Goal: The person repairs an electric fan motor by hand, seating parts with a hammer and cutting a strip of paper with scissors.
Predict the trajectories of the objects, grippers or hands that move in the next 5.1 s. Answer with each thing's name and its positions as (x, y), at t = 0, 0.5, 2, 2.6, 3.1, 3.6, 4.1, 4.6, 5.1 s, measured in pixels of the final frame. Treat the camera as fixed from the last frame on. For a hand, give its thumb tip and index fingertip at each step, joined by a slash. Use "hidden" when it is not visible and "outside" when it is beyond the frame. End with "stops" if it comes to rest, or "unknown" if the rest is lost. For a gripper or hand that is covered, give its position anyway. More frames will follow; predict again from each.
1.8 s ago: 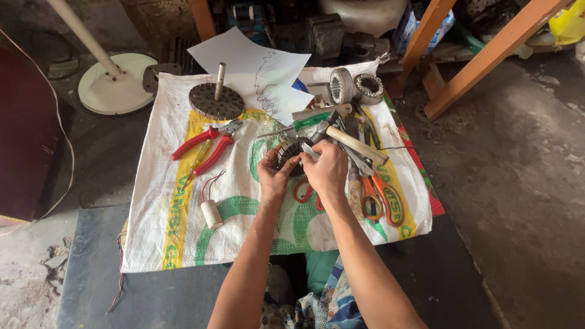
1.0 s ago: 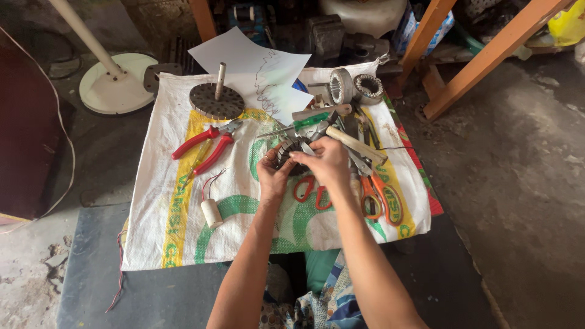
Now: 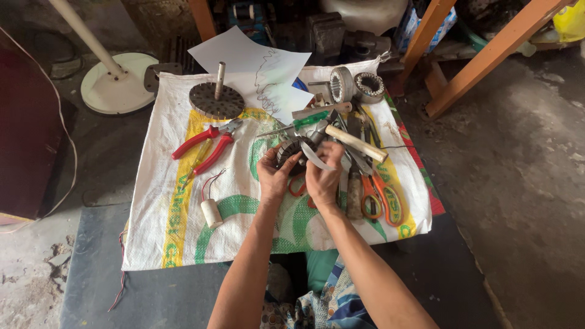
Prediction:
narrow white paper strip: (313, 156) (319, 155) (328, 185) (303, 196) (314, 199) (314, 196) (273, 175) (278, 177) (267, 168)
left hand: (298, 157)/(290, 144) (299, 156)/(291, 143) (303, 163)/(295, 164) (304, 163)/(306, 160) (307, 163)/(306, 166) (317, 175)/(308, 167) (269, 159)/(265, 164) (274, 159)/(271, 165) (258, 157)/(264, 164)
right hand: (311, 153)/(321, 147) (302, 142)/(313, 148) (312, 178)/(327, 177) (311, 168)/(312, 165) (313, 166)/(317, 170) (310, 165)/(317, 171) (304, 157)/(322, 146) (290, 166)/(319, 146) (293, 164)/(301, 139)

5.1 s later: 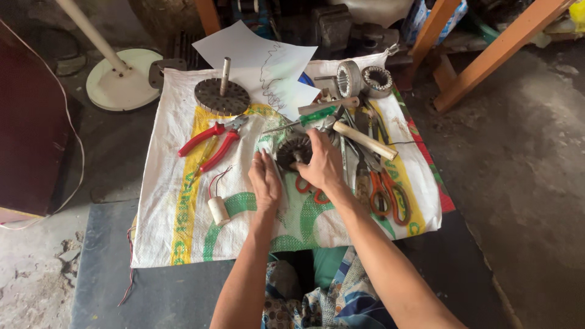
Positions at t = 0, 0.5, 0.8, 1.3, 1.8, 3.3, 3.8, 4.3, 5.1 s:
dark slotted motor stator with shaft: (294, 153) (277, 151) stops
narrow white paper strip: (273, 164) (268, 156) (269, 156) (268, 156) (270, 159) (321, 180) (308, 162) stops
large white paper sheet: (261, 67) (261, 67) (261, 68) (267, 52) (338, 72) (347, 135) (332, 132) (321, 126) (325, 123)
left hand: (265, 153)/(270, 160) (264, 154)/(267, 165) (264, 154)/(266, 165) (264, 156)/(266, 163) (264, 156)/(266, 162) (321, 163)/(300, 149) (311, 167)/(300, 156) (304, 157)/(302, 153) (314, 180)/(312, 172)
right hand: (300, 161)/(308, 135) (298, 110)/(301, 92) (296, 93)/(313, 85) (315, 54)/(318, 50) (368, 113)/(374, 111) (369, 157)/(360, 157) (348, 181)/(346, 172) (327, 199)/(331, 187) (325, 189)/(328, 183)

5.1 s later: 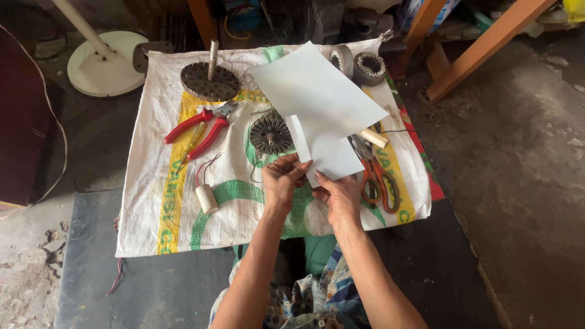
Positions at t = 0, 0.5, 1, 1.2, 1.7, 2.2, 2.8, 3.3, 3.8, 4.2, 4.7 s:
narrow white paper strip: (300, 143) (299, 141) (298, 139) (298, 139) (299, 139) (297, 133) (294, 119) (289, 118) (290, 115) (290, 119) (286, 120)
large white paper sheet: (318, 105) (313, 101) (310, 99) (311, 100) (312, 97) (311, 100) (307, 90) (300, 91) stops
large orange-handled scissors: (374, 171) (374, 171) (374, 171) (374, 171) (374, 171) (374, 171) (374, 171) (374, 171) (368, 166) (374, 192) (365, 228)
left hand: (307, 164)/(305, 156) (307, 162)/(302, 155) (306, 162)/(301, 155) (305, 161)/(300, 156) (305, 162)/(300, 155) (310, 164)/(303, 152) (307, 155)/(296, 129) (305, 149)/(290, 121) (306, 150)/(292, 121) (307, 152)/(292, 122) (303, 152)/(287, 125)
right hand: (318, 173)/(322, 167) (321, 173)/(322, 168) (317, 177)/(322, 168) (317, 177)/(322, 168) (316, 177)/(321, 167) (315, 175)/(320, 164) (312, 161)/(317, 152) (324, 171)/(334, 163) (370, 184)/(381, 168) (382, 216)/(387, 199) (372, 252)/(373, 237)

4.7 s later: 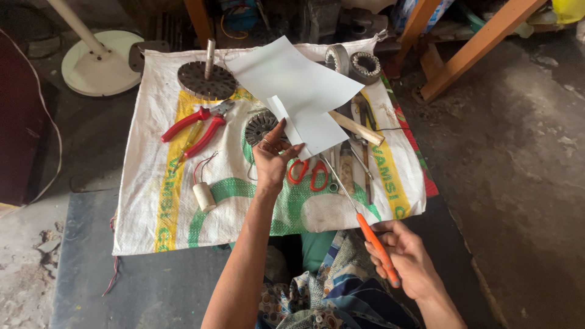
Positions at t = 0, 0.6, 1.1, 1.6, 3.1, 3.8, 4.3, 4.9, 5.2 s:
narrow white paper strip: (283, 116) (284, 115) (284, 114) (284, 115) (289, 104) stops
large orange-handled scissors: (362, 222) (355, 214) (357, 215) (341, 197) (337, 187) stops
left hand: (300, 148)/(285, 121) (301, 147)/(287, 120) (301, 147)/(287, 120) (303, 147)/(288, 119) (306, 142)/(291, 112) (306, 141)/(292, 111) (306, 141)/(291, 110) (306, 144)/(291, 115) (307, 145)/(293, 115)
right hand: (369, 246)/(370, 231) (368, 236)/(359, 227) (369, 236)/(360, 228) (353, 213)/(344, 213) (356, 201)/(341, 198) (348, 204)/(340, 199) (348, 203)/(340, 198) (345, 211)/(351, 211) (343, 212)/(345, 212)

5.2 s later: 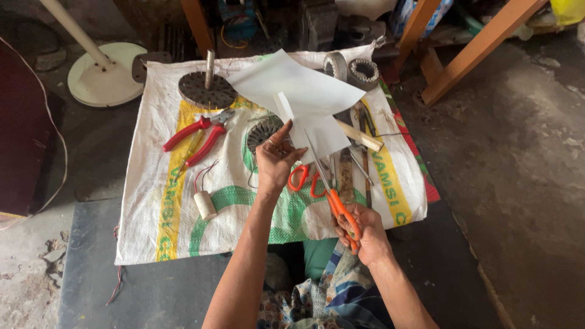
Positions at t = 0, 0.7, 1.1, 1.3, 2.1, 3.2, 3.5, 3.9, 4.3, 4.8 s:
narrow white paper strip: (286, 111) (285, 116) (283, 117) (283, 117) (286, 123) (287, 127) (281, 126) (276, 154) (277, 146) (277, 146)
left hand: (305, 151)/(291, 121) (304, 156)/(290, 128) (302, 156)/(288, 127) (302, 156)/(289, 127) (303, 161)/(291, 134) (304, 168)/(292, 140) (303, 165)/(288, 136) (273, 169)/(263, 148) (299, 155)/(288, 147) (300, 149)/(301, 155)
right hand: (341, 218)/(343, 218) (339, 222)/(340, 218) (339, 221)/(344, 223) (337, 222)/(340, 222) (339, 219)/(338, 220) (341, 223)/(343, 223) (340, 222)/(342, 224) (338, 226)/(342, 227) (338, 226)/(341, 225) (333, 227)/(335, 224)

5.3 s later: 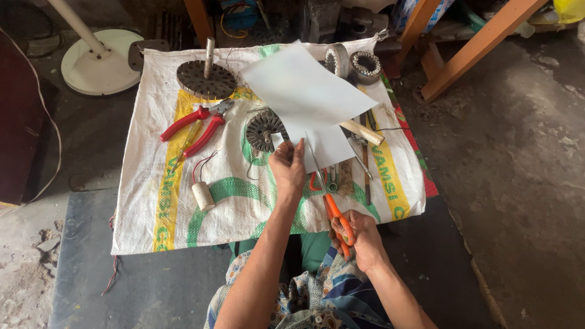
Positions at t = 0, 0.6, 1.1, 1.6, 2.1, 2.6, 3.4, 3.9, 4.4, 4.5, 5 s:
left hand: (301, 143)/(303, 153) (306, 149)/(307, 155) (299, 148)/(302, 155) (296, 148)/(300, 155) (295, 147)/(301, 152) (299, 147)/(302, 157) (297, 146)/(302, 155) (289, 132)/(292, 136) (288, 138)/(291, 134) stops
right hand: (337, 220)/(339, 229) (336, 228)/(336, 234) (332, 224)/(333, 231) (332, 227)/(337, 232) (330, 227)/(332, 230) (330, 223)/(335, 229) (331, 220)/(334, 224) (333, 226)/(337, 228) (328, 225)/(335, 228) (329, 224)/(334, 228) (323, 226)/(329, 229)

